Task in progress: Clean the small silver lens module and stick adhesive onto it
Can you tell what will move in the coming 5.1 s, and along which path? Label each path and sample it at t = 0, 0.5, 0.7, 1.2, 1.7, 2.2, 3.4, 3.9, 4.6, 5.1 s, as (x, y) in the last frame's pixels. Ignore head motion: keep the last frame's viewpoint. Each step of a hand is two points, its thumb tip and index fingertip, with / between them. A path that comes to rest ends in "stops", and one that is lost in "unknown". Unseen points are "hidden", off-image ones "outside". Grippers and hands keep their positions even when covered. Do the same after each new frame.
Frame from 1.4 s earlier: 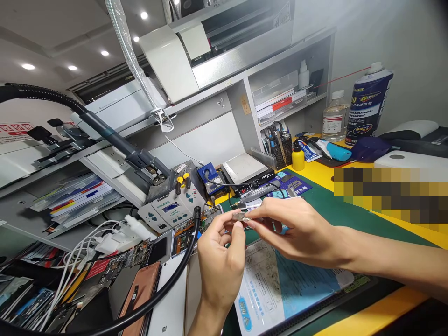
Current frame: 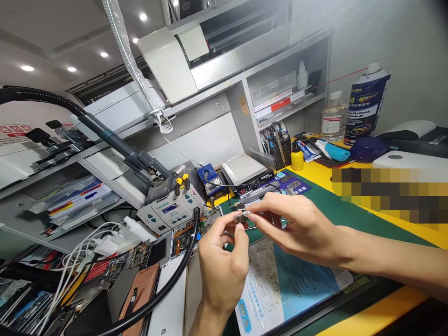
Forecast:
small white cleaning wipe: (246, 214) (247, 214) (248, 213) (246, 217) (246, 219) stops
left hand: (242, 224)/(244, 215) (243, 225)/(245, 214) (243, 226)/(245, 215) (243, 226)/(248, 215) (244, 227)/(249, 216) (248, 229)/(255, 222) (247, 228)/(252, 218) (245, 225)/(250, 214) (242, 221)/(245, 216) (242, 222)/(244, 214)
right hand: (255, 218)/(246, 216) (256, 219)/(246, 216) (256, 218)/(248, 215) (254, 221)/(246, 220) (254, 222)/(245, 220) (253, 226)/(245, 222) (253, 229)/(245, 226) (253, 227)/(247, 225) stops

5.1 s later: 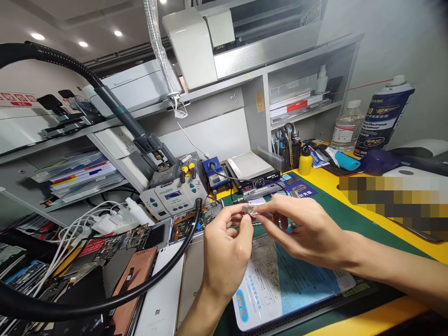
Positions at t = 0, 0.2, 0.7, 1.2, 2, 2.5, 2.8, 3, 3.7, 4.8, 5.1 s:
small white cleaning wipe: (254, 214) (255, 211) (255, 213) (258, 209) (260, 205) (257, 208) (257, 211) (256, 213) (256, 211) (257, 205) (257, 206)
left hand: (251, 215)/(252, 208) (250, 214)/(250, 207) (251, 213)/(247, 206) (252, 212)/(246, 203) (247, 211)/(245, 202) (249, 210)/(246, 203) (249, 211)/(246, 203) (248, 210)/(245, 203) (251, 212)/(245, 204) (250, 213)/(247, 204) (251, 215)/(249, 206)
right hand: (264, 220)/(256, 217) (265, 218)/(259, 217) (264, 220)/(258, 217) (265, 214)/(258, 211) (260, 211)/(258, 210) (262, 213)/(255, 209) (264, 215)/(254, 214) (264, 215)/(255, 216) (261, 215)/(258, 218) (266, 209)/(255, 208) (267, 209)/(254, 207)

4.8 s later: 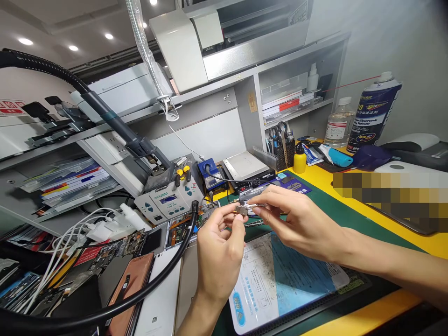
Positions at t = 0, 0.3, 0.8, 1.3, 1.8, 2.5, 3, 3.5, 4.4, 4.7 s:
small silver lens module: (242, 211) (244, 212) (246, 214) (246, 215) (246, 215) (248, 215) (248, 217) stops
small white cleaning wipe: (251, 206) (250, 207) (249, 207) (249, 206) (248, 206) (249, 206) (248, 211) (248, 208) (247, 214) (247, 215)
left hand: (243, 215)/(241, 206) (245, 217)/(243, 208) (246, 219)/(247, 209) (247, 220)/(248, 209) (247, 220)/(247, 208) (248, 221)/(250, 212) stops
right hand: (259, 210)/(248, 209) (260, 210)/(248, 209) (261, 212)/(249, 210) (260, 214)/(247, 210) (260, 213)/(248, 209) (260, 213)/(248, 208) (259, 217)/(245, 210) (258, 215)/(246, 208) (257, 220)/(243, 211) (259, 220)/(245, 213)

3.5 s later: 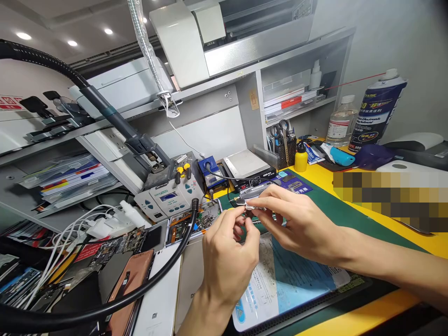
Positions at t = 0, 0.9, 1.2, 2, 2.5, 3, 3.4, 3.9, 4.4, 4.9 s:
small silver lens module: (249, 215) (247, 217) (247, 216) (246, 214) (245, 211) (244, 211) (243, 209) stops
small white cleaning wipe: (249, 206) (249, 212) (248, 213) (249, 216) (250, 218) (249, 219) (248, 219) (249, 215) stops
left hand: (247, 221)/(250, 211) (248, 221)/(251, 211) (249, 222)/(251, 211) (247, 221)/(248, 209) (246, 220)/(246, 208) (245, 218)/(244, 207) (244, 215)/(239, 205) (246, 213)/(238, 204) (245, 212)/(236, 202) (245, 209)/(237, 202)
right hand: (259, 213)/(247, 206) (258, 218)/(244, 209) (260, 218)/(247, 211) (259, 220)/(253, 219) (261, 222)/(255, 222) (262, 222)/(255, 222) (261, 224)/(254, 222) (259, 220)/(254, 218) (259, 218)/(254, 214) (260, 217)/(255, 215)

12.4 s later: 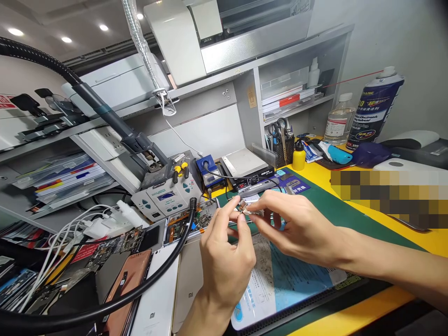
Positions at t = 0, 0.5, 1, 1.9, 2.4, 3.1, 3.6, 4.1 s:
small white cleaning wipe: (246, 212) (246, 212) (246, 214) (247, 208) (248, 208) (256, 204) (254, 196) (257, 188)
left hand: (240, 219)/(239, 197) (242, 217)/(242, 199) (241, 213)/(237, 198) (240, 210)/(237, 198) (242, 211)/(238, 199) (245, 212)/(242, 201) (236, 207)/(235, 197) (240, 211)/(240, 200)
right hand: (257, 219)/(249, 215) (257, 217)/(249, 213) (257, 219)/(251, 216) (257, 216)/(249, 213) (258, 217)/(250, 214) (258, 204)/(252, 207) (266, 193)/(252, 194) (254, 189)/(256, 202)

